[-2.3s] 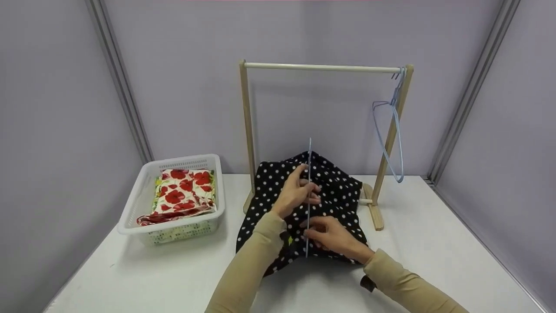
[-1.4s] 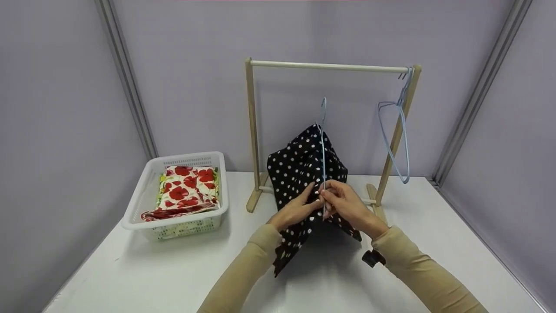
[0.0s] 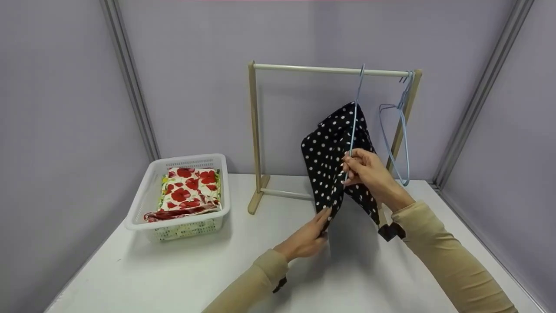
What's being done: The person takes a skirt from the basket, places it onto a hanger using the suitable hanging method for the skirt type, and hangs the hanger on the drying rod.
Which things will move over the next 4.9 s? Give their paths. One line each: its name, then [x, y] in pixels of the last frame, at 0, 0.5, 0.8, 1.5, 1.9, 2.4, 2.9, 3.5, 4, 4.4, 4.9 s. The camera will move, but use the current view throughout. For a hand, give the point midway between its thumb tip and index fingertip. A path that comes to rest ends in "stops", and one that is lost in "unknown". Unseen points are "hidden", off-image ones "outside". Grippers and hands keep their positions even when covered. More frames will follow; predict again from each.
black polka-dot skirt: [339, 165] [352, 156] [357, 159] [360, 162] [361, 164] [362, 161] [362, 163] [364, 166] [367, 171] stops
light blue hanger: [354, 126] [373, 115] [385, 116] [394, 119] [395, 121] [394, 121] [394, 123] [397, 127] stops
left hand: [328, 219] [339, 214] [347, 213] [355, 211] [357, 210] [358, 203] [361, 210] [365, 214] [365, 218] [356, 218] [329, 207]
right hand: [343, 160] [360, 144] [371, 142] [380, 142] [383, 145] [383, 147] [386, 146] [408, 133] [408, 142] [394, 141] [391, 142]

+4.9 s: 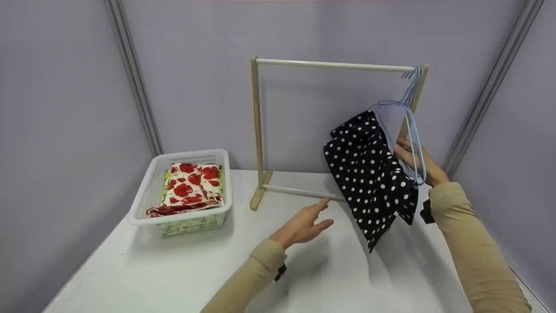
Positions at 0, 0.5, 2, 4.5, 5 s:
red floral skirt: [189, 188] [189, 188] [190, 187] [196, 177] [209, 182]
left hand: [330, 208] [297, 199] [206, 204] [187, 171] [201, 167]

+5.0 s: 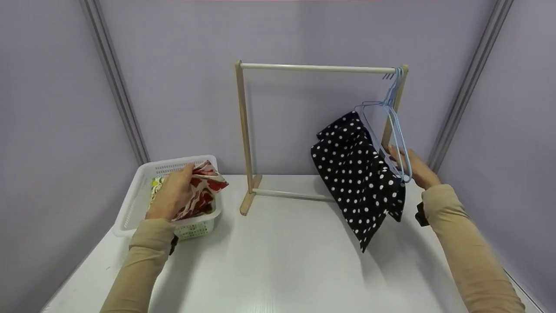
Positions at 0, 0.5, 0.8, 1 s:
red floral skirt: [198, 189] [194, 181] [196, 180] [202, 177]
left hand: [189, 174] [191, 160] [197, 148] [203, 147]
right hand: [388, 149] [392, 144] [402, 133] [403, 128]

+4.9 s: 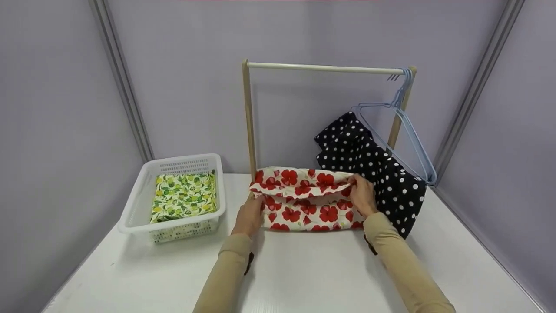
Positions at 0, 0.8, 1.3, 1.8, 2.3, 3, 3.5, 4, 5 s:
red floral skirt: [308, 201] [311, 209] [312, 213] [313, 213] [313, 213] [311, 224] [308, 223] [306, 215] [296, 228]
left hand: [263, 208] [271, 220] [272, 214] [289, 226] [282, 214] [283, 242] [271, 234] [264, 203] [269, 233]
right hand: [349, 184] [350, 196] [356, 203] [355, 205] [355, 203] [351, 221] [344, 228] [335, 225] [345, 198]

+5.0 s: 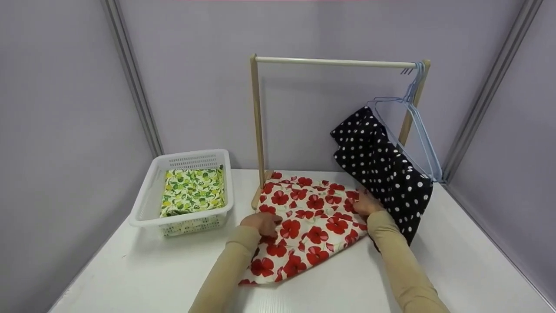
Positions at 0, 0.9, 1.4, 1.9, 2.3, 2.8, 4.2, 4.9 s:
left hand: [277, 228] [280, 226] [278, 234] [280, 229] [279, 227] [279, 227] [290, 238] [285, 240]
right hand: [354, 194] [339, 215] [331, 216] [334, 211] [333, 213] [343, 217] [333, 228] [336, 225]

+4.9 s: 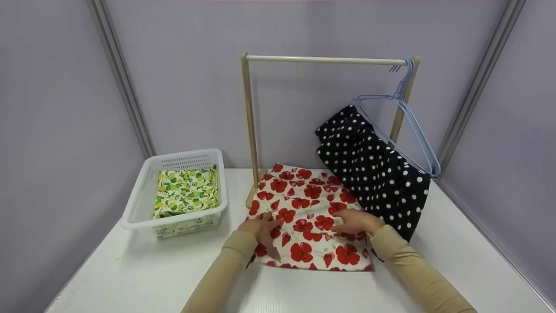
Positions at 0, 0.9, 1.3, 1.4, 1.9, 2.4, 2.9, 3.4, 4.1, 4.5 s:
right hand: [331, 222] [335, 200] [344, 181] [348, 176] [369, 155] [409, 129] [409, 131] [409, 131] [406, 128] [406, 127]

